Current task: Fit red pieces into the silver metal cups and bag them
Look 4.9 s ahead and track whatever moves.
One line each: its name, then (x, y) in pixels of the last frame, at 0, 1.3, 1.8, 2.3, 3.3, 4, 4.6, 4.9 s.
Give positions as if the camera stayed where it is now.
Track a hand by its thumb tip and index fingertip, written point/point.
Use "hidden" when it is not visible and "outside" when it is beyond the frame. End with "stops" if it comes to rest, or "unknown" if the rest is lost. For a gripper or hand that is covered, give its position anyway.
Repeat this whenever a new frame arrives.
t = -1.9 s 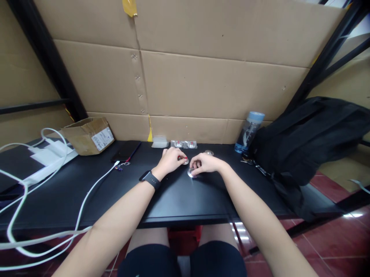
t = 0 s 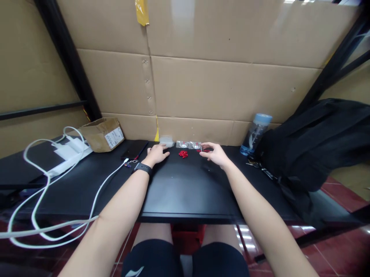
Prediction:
silver metal cup: (203, 150) (209, 147) (212, 164) (208, 161) (200, 161) (198, 158) (199, 160) (196, 158)
silver metal cup: (202, 148) (208, 146) (212, 163) (208, 160) (200, 161) (198, 158) (198, 160) (196, 158)
small clear plastic bag: (165, 148) (195, 161) (199, 160) (199, 160) (199, 163) (197, 158) (198, 160) (196, 158)
left hand: (168, 154)/(169, 150) (193, 168)/(192, 169) (202, 180)/(206, 170) (202, 180)/(207, 173) (195, 176)/(198, 166) (192, 156)/(189, 162) (196, 164)/(196, 160) (189, 159)/(192, 153)
right hand: (199, 154)/(199, 146) (205, 151)/(205, 144) (212, 175)/(209, 166) (208, 169)/(207, 164) (207, 177)/(203, 166) (206, 159)/(206, 162) (202, 164)/(195, 157) (201, 159)/(198, 152)

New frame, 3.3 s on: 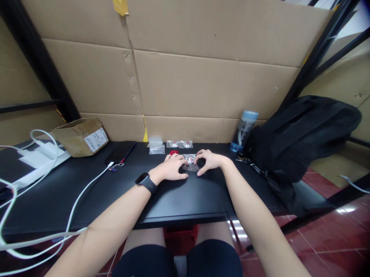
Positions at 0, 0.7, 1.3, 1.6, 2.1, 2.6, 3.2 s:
silver metal cup: (191, 160) (189, 157) (190, 160) (188, 157) (186, 157) (189, 151) (197, 144)
silver metal cup: (191, 160) (189, 157) (190, 160) (188, 157) (186, 157) (189, 151) (197, 144)
small clear plastic bag: (190, 162) (188, 157) (190, 160) (187, 157) (186, 157) (189, 151) (198, 144)
left hand: (187, 176)/(189, 166) (183, 156)/(180, 162) (187, 164)/(187, 159) (180, 159)/(183, 152) (180, 157)/(180, 149) (181, 156)/(180, 147) (181, 157)/(184, 155)
right hand: (199, 176)/(195, 166) (197, 158)/(197, 161) (193, 163)/(187, 157) (193, 158)/(190, 152) (189, 158)/(189, 152) (192, 150)/(193, 145) (200, 141)/(201, 139)

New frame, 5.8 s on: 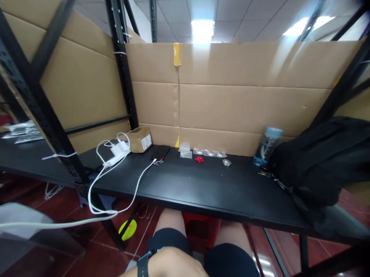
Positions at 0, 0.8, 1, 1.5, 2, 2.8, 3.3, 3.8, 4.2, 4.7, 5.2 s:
silver metal cup: (227, 162) (227, 162) (227, 162) (227, 162) (227, 162) (226, 162) (226, 160) (222, 156) (217, 157) stops

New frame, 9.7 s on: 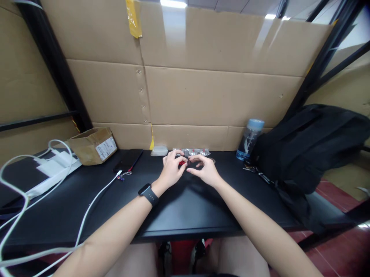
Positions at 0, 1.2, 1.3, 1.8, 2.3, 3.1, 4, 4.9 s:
silver metal cup: (190, 162) (192, 164) (191, 165) (200, 173) stops
silver metal cup: (213, 161) (213, 161) (213, 161) (211, 161) (209, 161) (209, 159) (199, 159) (191, 162)
small red piece: (187, 162) hidden hidden (202, 171) stops
left hand: (185, 163)/(186, 164) (189, 164)/(190, 158) (192, 169)/(191, 163) (178, 166)/(180, 163) (180, 161)/(181, 158) (182, 160)/(183, 161) (184, 160)/(186, 159) (189, 162)/(190, 158)
right hand: (187, 170)/(189, 160) (192, 166)/(192, 167) (193, 166)/(192, 167) (201, 165)/(201, 167) (208, 162)/(208, 158) (208, 160)/(210, 157) (199, 163)/(200, 156) (191, 171)/(193, 157)

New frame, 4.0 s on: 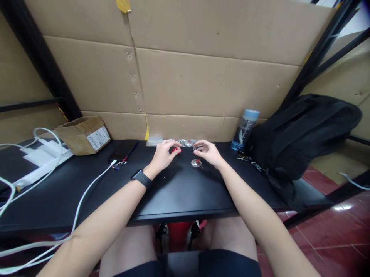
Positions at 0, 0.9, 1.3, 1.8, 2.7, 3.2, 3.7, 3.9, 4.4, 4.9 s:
silver metal cup: (197, 163) (197, 163) (197, 163) (197, 163) (197, 163) (197, 163) (197, 163) (197, 163) (195, 163) (188, 153)
silver metal cup: (195, 148) (186, 150) (187, 150) (188, 150) (186, 149) (188, 151) (184, 164) (184, 167) (183, 167) (186, 153)
small red piece: (198, 162) (198, 162) (198, 162) (198, 162) (198, 162) (198, 162) (198, 162) (198, 162) (197, 162) (190, 153)
small red piece: (180, 149) (185, 150) (185, 150) (186, 150) (185, 150) (183, 157) (182, 163) (183, 164) (184, 165) (184, 154)
left hand: (180, 150)/(181, 148) (184, 151)/(185, 147) (185, 151)/(186, 149) (184, 151)/(186, 147) (184, 151)/(182, 146) (189, 154)/(185, 143) (185, 168)/(186, 163) (184, 166)/(185, 164) (184, 164)/(184, 166) (184, 154)/(184, 155)
right hand: (195, 152)/(196, 146) (186, 159)/(188, 146) (187, 158)/(189, 146) (188, 158)/(190, 145) (187, 152)/(188, 151) (188, 153)/(189, 154) (190, 155)/(190, 156) (195, 156)/(195, 155) (197, 162)/(196, 163) (188, 153)/(191, 153)

